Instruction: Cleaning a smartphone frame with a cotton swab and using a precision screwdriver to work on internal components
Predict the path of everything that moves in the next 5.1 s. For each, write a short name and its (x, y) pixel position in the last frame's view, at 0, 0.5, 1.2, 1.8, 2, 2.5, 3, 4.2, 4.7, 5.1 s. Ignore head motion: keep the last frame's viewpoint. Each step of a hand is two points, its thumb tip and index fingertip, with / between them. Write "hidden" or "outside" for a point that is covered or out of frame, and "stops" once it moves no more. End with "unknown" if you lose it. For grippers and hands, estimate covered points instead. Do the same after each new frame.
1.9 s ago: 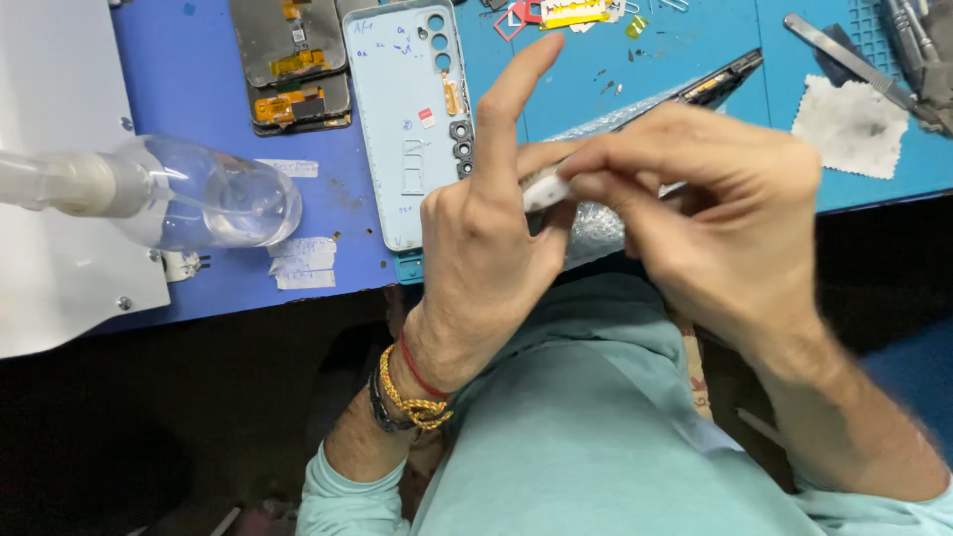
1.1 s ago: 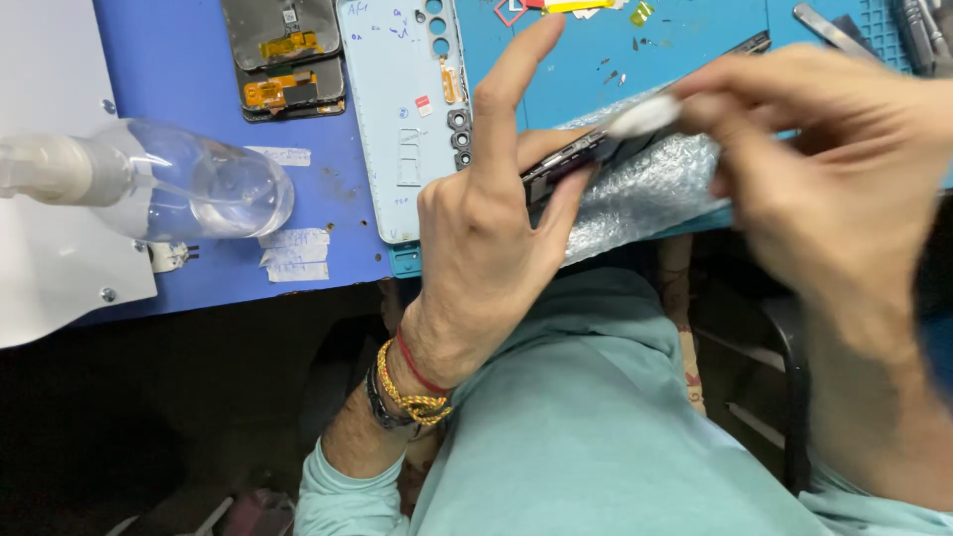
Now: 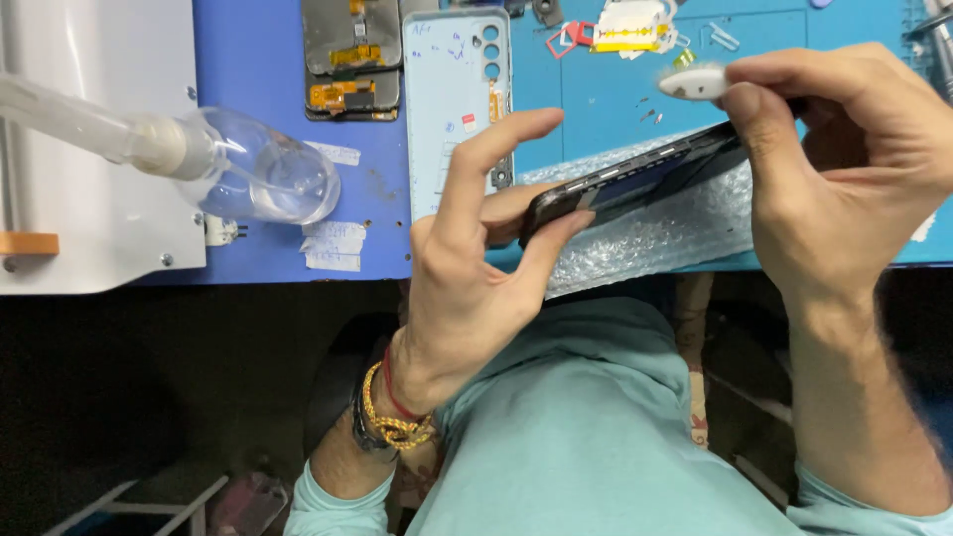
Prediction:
black smartphone frame: (663, 168) (662, 118) (701, 142) (695, 140) (631, 175) (692, 131) (631, 174) (807, 126) (777, 112) (790, 128)
small white cleaning brush: (695, 83) (729, 112) (755, 91) (740, 103) (685, 135) (748, 77) (682, 130) (859, 132) outside outside
left hand: (587, 216)/(546, 126) (621, 139)/(622, 94) (681, 151)/(705, 108) (692, 142)/(715, 103) (670, 145)/(722, 108) (681, 139)/(702, 96) (673, 138)/(724, 107) (890, 125)/(885, 70) (846, 120)/(905, 30) (844, 137)/(900, 59)
right hand: (736, 65)/(742, 66) (775, 121)/(760, 106) (805, 94)/(785, 77) (798, 97)/(773, 80) (759, 117)/(723, 102) (805, 60)/(770, 60) (749, 98)/(715, 89) (917, 128)/(902, 115) outside outside

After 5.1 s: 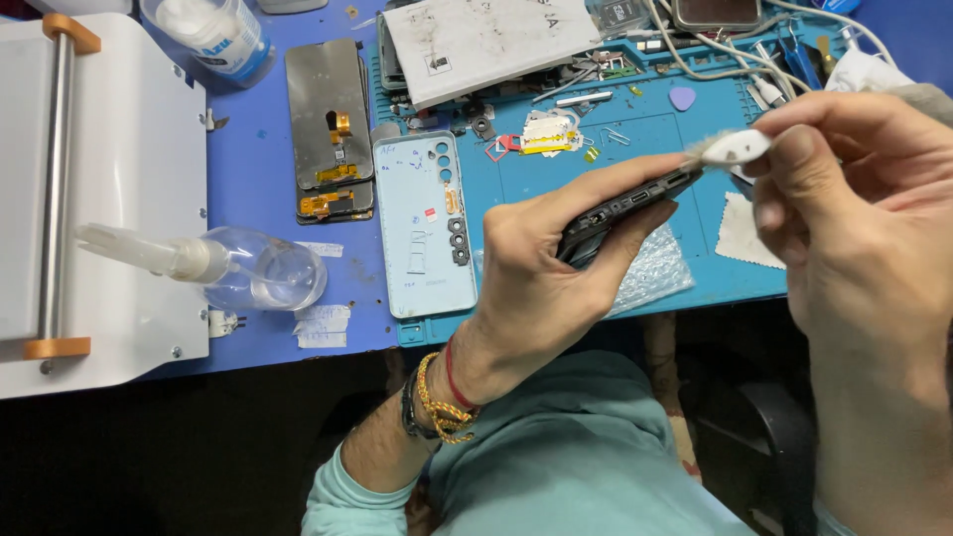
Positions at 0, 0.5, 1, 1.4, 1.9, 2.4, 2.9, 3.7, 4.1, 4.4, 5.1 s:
black smartphone frame: (628, 208) (615, 199) (614, 189) (611, 198) (591, 224) (632, 219) (662, 196) (640, 190) (625, 193) (630, 190) (615, 230)
small white cleaning brush: (733, 147) (712, 144) (708, 144) (694, 155) (652, 187) (668, 192) (749, 145) (722, 137) (674, 152) (674, 139) (595, 205)
left hand: (667, 211)/(674, 163) (659, 196)/(664, 147) (660, 183)/(661, 141) (665, 191)/(669, 149) (659, 198)/(680, 152) (685, 198)/(701, 143) (702, 190)/(714, 138) (685, 185)/(694, 138) (681, 181)/(684, 134) (677, 182)/(669, 137) (680, 190)/(681, 140)
right hand: (780, 125)/(765, 123) (752, 125)/(732, 126) (749, 138)/(726, 136) (730, 128)/(719, 127) (697, 152)/(690, 165) (714, 160)/(702, 162) (795, 121)/(789, 113) (731, 115)/(725, 119) (720, 96)/(717, 96) (723, 104)/(722, 102) (755, 75)/(741, 82)

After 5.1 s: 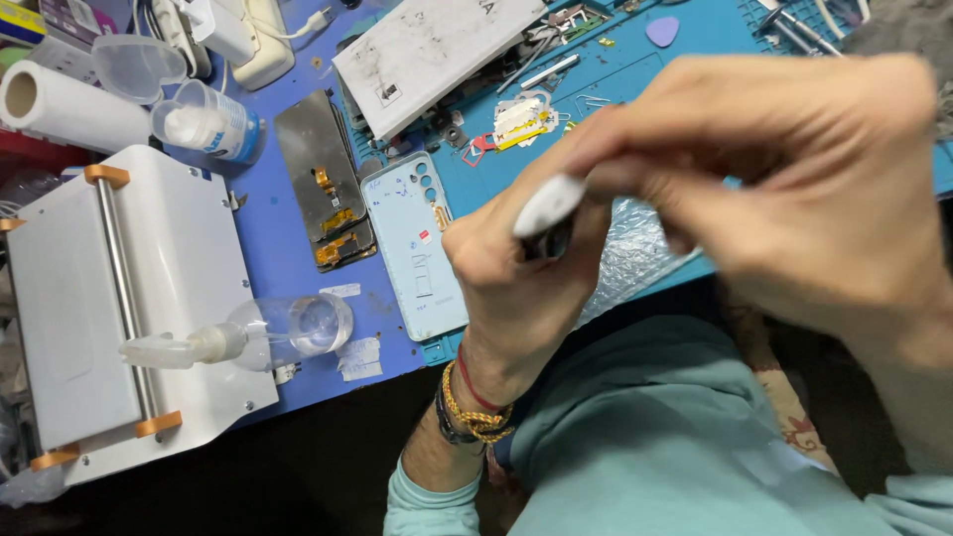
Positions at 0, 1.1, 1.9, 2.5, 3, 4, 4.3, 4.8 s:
black smartphone frame: (548, 241) (654, 159) (573, 221) (563, 238) (567, 242) (573, 244) (582, 235) (591, 208)
small white cleaning brush: (548, 205) (722, 39) (675, 144) (625, 192) (628, 193) (618, 196) (630, 187) (549, 261)
left hand: (607, 183)/(594, 129) (590, 212)/(595, 178) (521, 261)/(520, 238) (527, 265)/(525, 240) (533, 265)/(534, 246) (558, 271)/(485, 215) (558, 267)/(484, 210) (536, 273)/(478, 201)
right hand: (683, 18)/(670, 30) (767, 26)/(775, 7) (696, 131)/(689, 127) (648, 168)/(642, 167) (654, 163)/(642, 165) (641, 165)/(629, 170) (656, 158)/(644, 159) (576, 236)/(562, 235)

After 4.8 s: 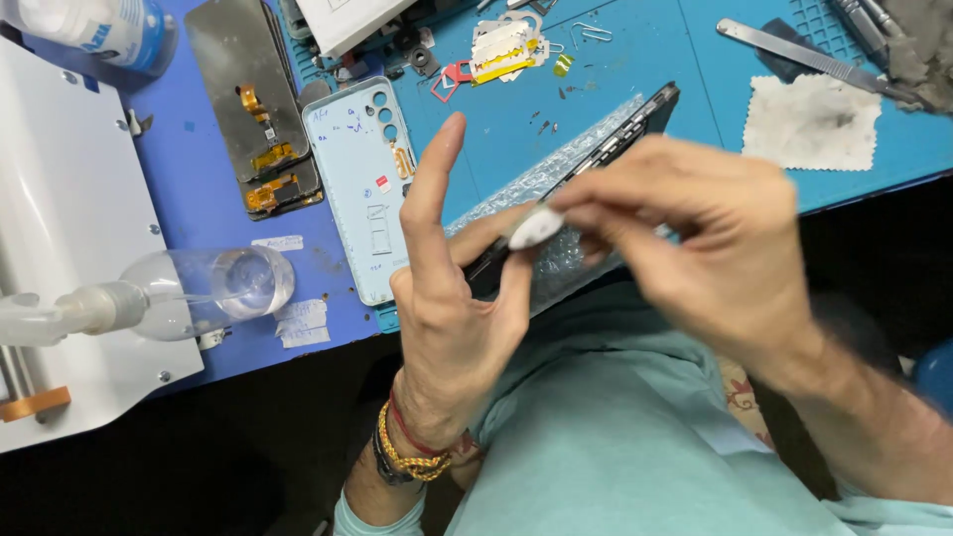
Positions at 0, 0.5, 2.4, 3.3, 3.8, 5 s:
black smartphone frame: (588, 167) (560, 175) (555, 222) (555, 222) (567, 212) (539, 393)
small white cleaning brush: (535, 228) (798, 4) (752, 53) stops
bubble wrap sheet: (563, 246) (563, 246) (563, 246) (563, 246) (561, 146) (548, 304)
left hand: (518, 241)/(457, 147) (511, 200)/(495, 181) (520, 499)/(532, 512) (525, 385)/(548, 348) (556, 279)/(537, 190) (511, 453)/(508, 368)
right hand: (572, 200)/(557, 198) (836, 7)/outside (696, 93)/(700, 55) (728, 96)/(722, 81) (742, 93)/(741, 78) unknown

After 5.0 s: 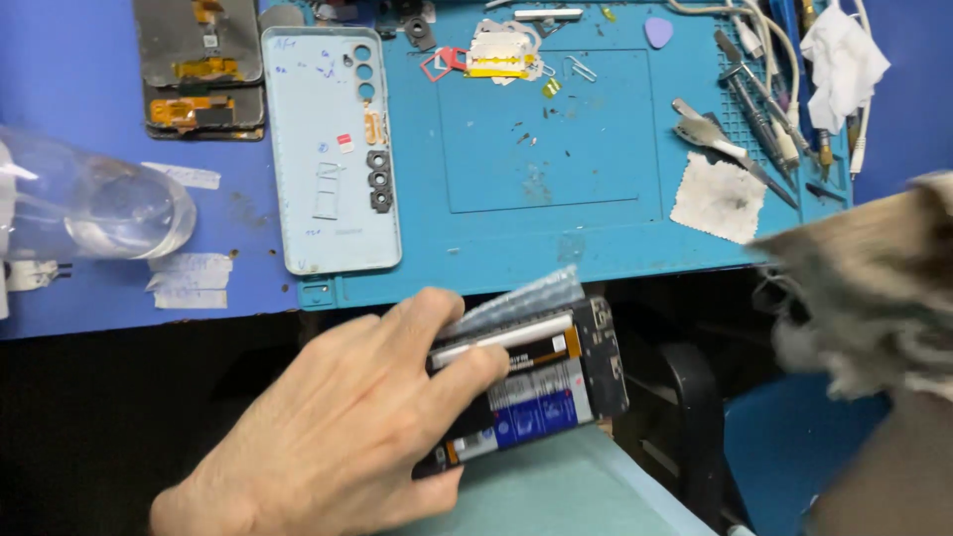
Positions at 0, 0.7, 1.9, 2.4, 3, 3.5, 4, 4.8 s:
black smartphone frame: (514, 387) (432, 423) (451, 466) (433, 478) (455, 455) stops
bubble wrap sheet: (529, 301) (438, 335) (468, 375) (452, 385) (475, 366) (468, 363) (475, 370) (467, 371)
dirty grey rag: hidden (554, 136) (497, 109) (465, 152) (630, 255) (870, 339) (895, 380) (673, 235)
left hand: (455, 453)/(480, 359) (380, 485)/(402, 392) (398, 524)/(418, 438) (385, 535)/(407, 447) (394, 510)/(417, 427) (392, 505)/(417, 426) (396, 512)/(426, 427) (400, 518)/(419, 433)

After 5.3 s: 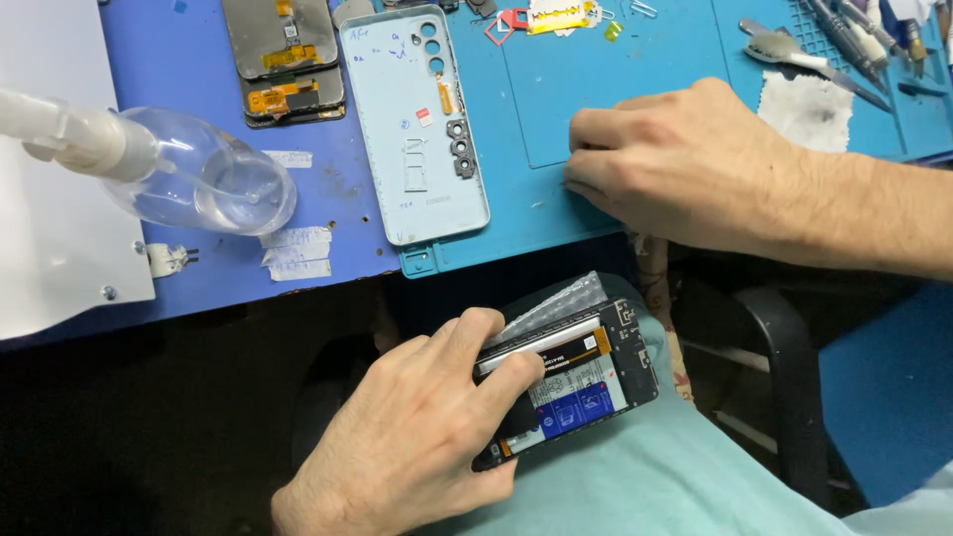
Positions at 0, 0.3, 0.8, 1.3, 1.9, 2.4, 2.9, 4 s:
black smartphone frame: (558, 383) (551, 377) (550, 365) (612, 176) (593, 166) stops
bubble wrap sheet: (558, 302) (552, 301) (552, 287) (644, 94) (609, 95) stops
dirty grey rag: (803, 221) (831, 259) (867, 308) outside outside outside outside hidden
precision screwdriver: (841, 37) (841, 37) (841, 37) (841, 37) (841, 37) (841, 37) (841, 37) (774, 66)
left hand: (506, 453)/(520, 370) (505, 447)/(522, 362) (515, 423)/(523, 338) (604, 232)/(646, 108) (629, 226)/(620, 84) (679, 181)/(615, 78) (673, 179)/(621, 75) (654, 178)/(597, 86)
right hand: (592, 173)/(611, 180) (614, 173)/(615, 195) (835, 324)/(834, 323) (919, 340)/(945, 351) outside outside outside (805, 36)/(789, 49)

